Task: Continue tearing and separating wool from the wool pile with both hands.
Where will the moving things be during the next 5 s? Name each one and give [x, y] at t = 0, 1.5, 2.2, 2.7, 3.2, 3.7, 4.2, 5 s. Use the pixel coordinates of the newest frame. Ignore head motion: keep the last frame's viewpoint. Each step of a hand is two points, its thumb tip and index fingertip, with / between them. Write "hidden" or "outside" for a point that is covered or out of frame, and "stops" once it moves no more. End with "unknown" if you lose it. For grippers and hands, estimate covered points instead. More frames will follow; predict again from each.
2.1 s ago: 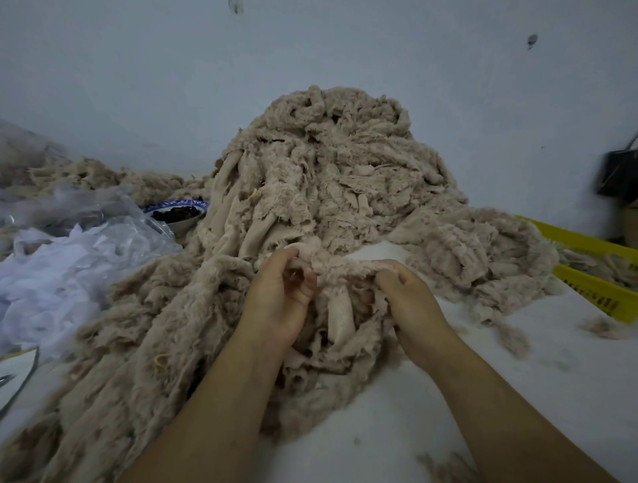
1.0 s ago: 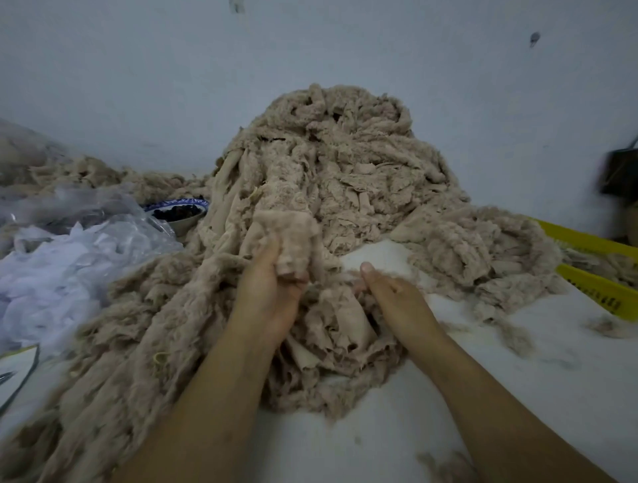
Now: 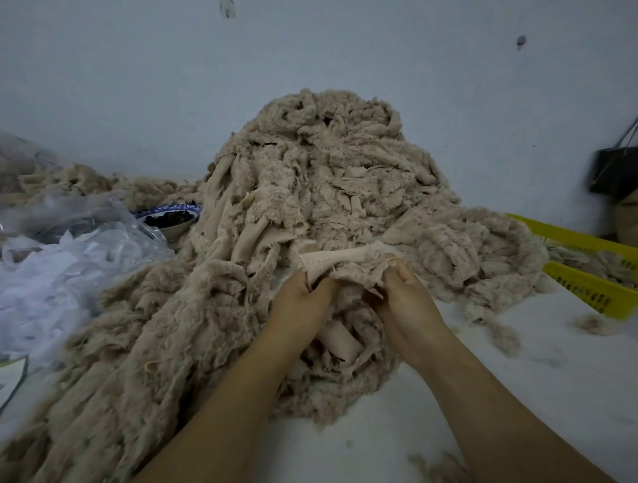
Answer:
beige plush fabric piece: [347, 267] [513, 251] stops
beige plush fabric piece: hidden [341, 323] [358, 273] [312, 266] [282, 266] [310, 265] [308, 270] [311, 274]
bunch of beige wool scraps: [334, 368] [334, 368] [335, 366] [327, 361] [350, 345] [346, 363] stops
left hand: [335, 269]/[343, 264] [330, 311]/[320, 319] [342, 272]/[333, 304] [297, 243]/[320, 249] [249, 233]/[265, 229] [289, 235]/[324, 235] [356, 270]/[336, 301] [296, 245]/[319, 250]
right hand: [373, 262]/[355, 258] [344, 289]/[344, 284] [381, 250]/[367, 250] [339, 265]/[323, 286] [378, 280]/[393, 297] [314, 294]/[309, 305] [347, 258]/[344, 285] [328, 272]/[324, 283]

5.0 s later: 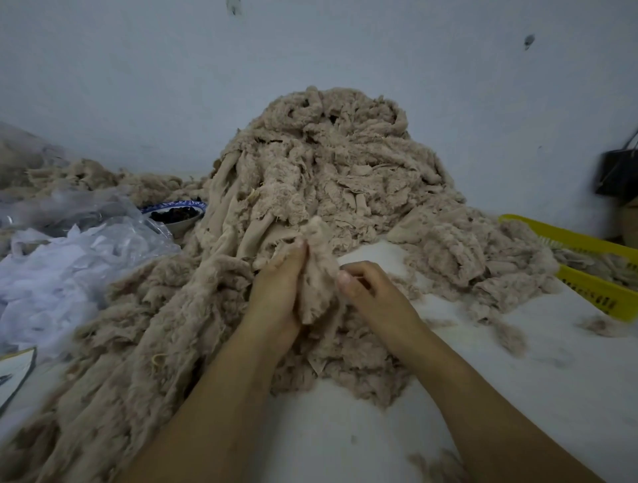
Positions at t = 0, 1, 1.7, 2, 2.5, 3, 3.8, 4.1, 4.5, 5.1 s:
beige plush fabric piece: [317, 271] [349, 277] [383, 275] [377, 277] [387, 275] [347, 282] [352, 280] [398, 245] [555, 263] [555, 263]
beige plush fabric piece: hidden hidden hidden hidden hidden hidden hidden hidden [335, 311] [341, 290]
bunch of beige wool scraps: [354, 364] [368, 362] [369, 364] [361, 364] [361, 364] [361, 364] [361, 364] [361, 364] [361, 364] [365, 370]
left hand: [302, 241]/[325, 247] [354, 277]/[374, 269] [374, 280]/[363, 296] [345, 268]/[354, 295] [311, 234]/[306, 291] [330, 253]/[343, 257] [330, 252]/[346, 246] [308, 248]/[324, 253] [323, 285]/[319, 304] [302, 238]/[320, 255]
right hand: [335, 269]/[330, 279] [362, 262]/[344, 284] [372, 260]/[358, 265] [389, 249]/[371, 252] [402, 250]/[380, 247] [339, 269]/[351, 260] [372, 242]/[341, 253] [423, 233]/[399, 234] [317, 310]/[330, 318] [376, 248]/[353, 274]

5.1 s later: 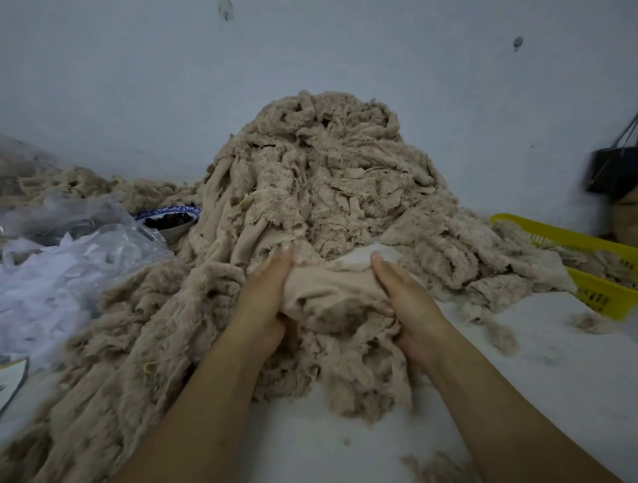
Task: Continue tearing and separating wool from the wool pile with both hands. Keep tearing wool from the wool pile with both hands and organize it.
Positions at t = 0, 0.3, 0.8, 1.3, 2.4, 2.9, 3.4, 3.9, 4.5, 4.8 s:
beige plush fabric piece: [334, 294] [312, 297] [342, 309] [311, 305] [285, 288] [317, 300] [280, 302] [311, 301] [295, 262] [312, 270]
bunch of beige wool scraps: [357, 373] [355, 372] [355, 381] [354, 384] [350, 364] [355, 349] [357, 351] [358, 341] [355, 354] [357, 355]
left hand: [295, 243]/[312, 259] [262, 238]/[298, 251] [348, 278]/[346, 286] [279, 246]/[308, 257] [241, 242]/[258, 238] [307, 241]/[332, 266] [279, 252]/[300, 265] [313, 261]/[321, 278] [290, 252]/[303, 248] [310, 272]/[313, 254]
right hand: [368, 252]/[346, 277] [343, 288]/[349, 300] [348, 277]/[338, 287] [349, 291]/[350, 306] [347, 298]/[351, 304] [359, 265]/[353, 274] [356, 261]/[343, 276] [364, 258]/[357, 289] [324, 279]/[315, 297] [364, 257]/[333, 280]

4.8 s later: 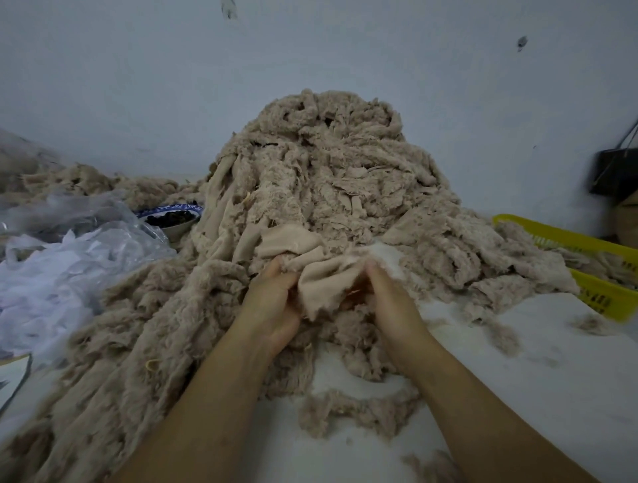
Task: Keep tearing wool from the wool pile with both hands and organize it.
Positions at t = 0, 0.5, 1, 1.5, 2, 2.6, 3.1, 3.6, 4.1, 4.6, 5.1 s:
beige plush fabric piece: [314, 269] [295, 275] [336, 283] [357, 283] [345, 278] [377, 258] [382, 258] [349, 276] [468, 195] [550, 290] [550, 290]
bunch of beige wool scraps: [359, 354] [370, 353] [367, 385] [367, 385] [367, 385] [367, 385] [367, 385] [367, 385] [367, 385] [364, 352] [378, 334]
left hand: [312, 270]/[315, 253] [283, 256]/[290, 243] [329, 280]/[340, 236] [344, 260]/[341, 247] [331, 262]/[337, 265] [302, 248]/[305, 261] [354, 274]/[344, 299] [343, 263]/[343, 266] [347, 273]/[342, 273] [315, 267]/[315, 280] [311, 250]/[318, 279]
right hand: [366, 256]/[335, 279] [343, 290]/[341, 328] [340, 270]/[343, 253] [382, 247]/[374, 255] [338, 267]/[334, 286] [384, 257]/[378, 256] [387, 257]/[376, 254] [348, 266]/[347, 272] [446, 231]/[414, 231] [337, 296]/[338, 309] [396, 252]/[398, 282]

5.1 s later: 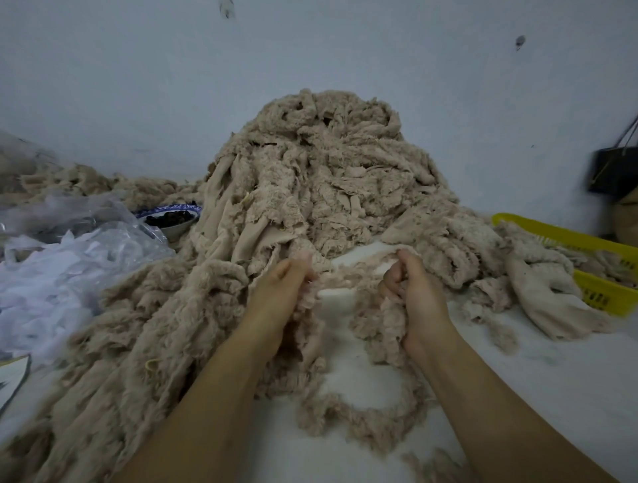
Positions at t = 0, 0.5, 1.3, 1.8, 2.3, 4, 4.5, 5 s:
bunch of beige wool scraps: [377, 334] [388, 322] [386, 335] [367, 330] [387, 345] [385, 427] [308, 447] [308, 447]
left hand: [310, 249]/[318, 279] [275, 241]/[297, 264] [256, 269]/[267, 265] [242, 257]/[267, 262] [356, 317]/[332, 333] [349, 287]/[359, 289] [365, 249]/[386, 284] [354, 286]/[369, 290]
right hand: [395, 252]/[397, 281] [439, 239]/[417, 269] [400, 255]/[396, 279] [389, 263]/[393, 287] [424, 262]/[422, 283] [357, 280]/[355, 289] [395, 285]/[388, 288] [366, 278]/[361, 281]

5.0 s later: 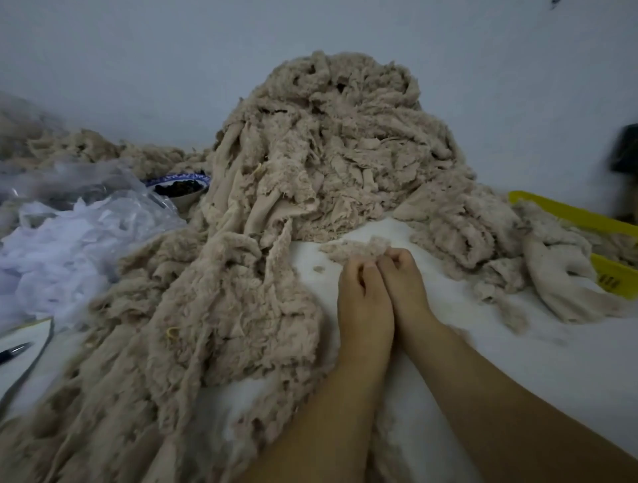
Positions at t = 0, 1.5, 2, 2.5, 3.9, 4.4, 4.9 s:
small beige plush piece: hidden [333, 258] [362, 259] [353, 266] [387, 284] [349, 264] [506, 202]
left hand: [367, 264]/[382, 268] [304, 221]/[331, 222] [351, 230]/[373, 239] [329, 239]/[334, 236] [393, 277]/[394, 285] [346, 219]/[373, 257] [289, 225]/[296, 234]
right hand: [378, 256]/[373, 259] [360, 248]/[364, 271] [381, 245]/[385, 277] [401, 232]/[387, 275] [403, 236]/[391, 269] [376, 241]/[368, 268] [431, 227]/[409, 237]

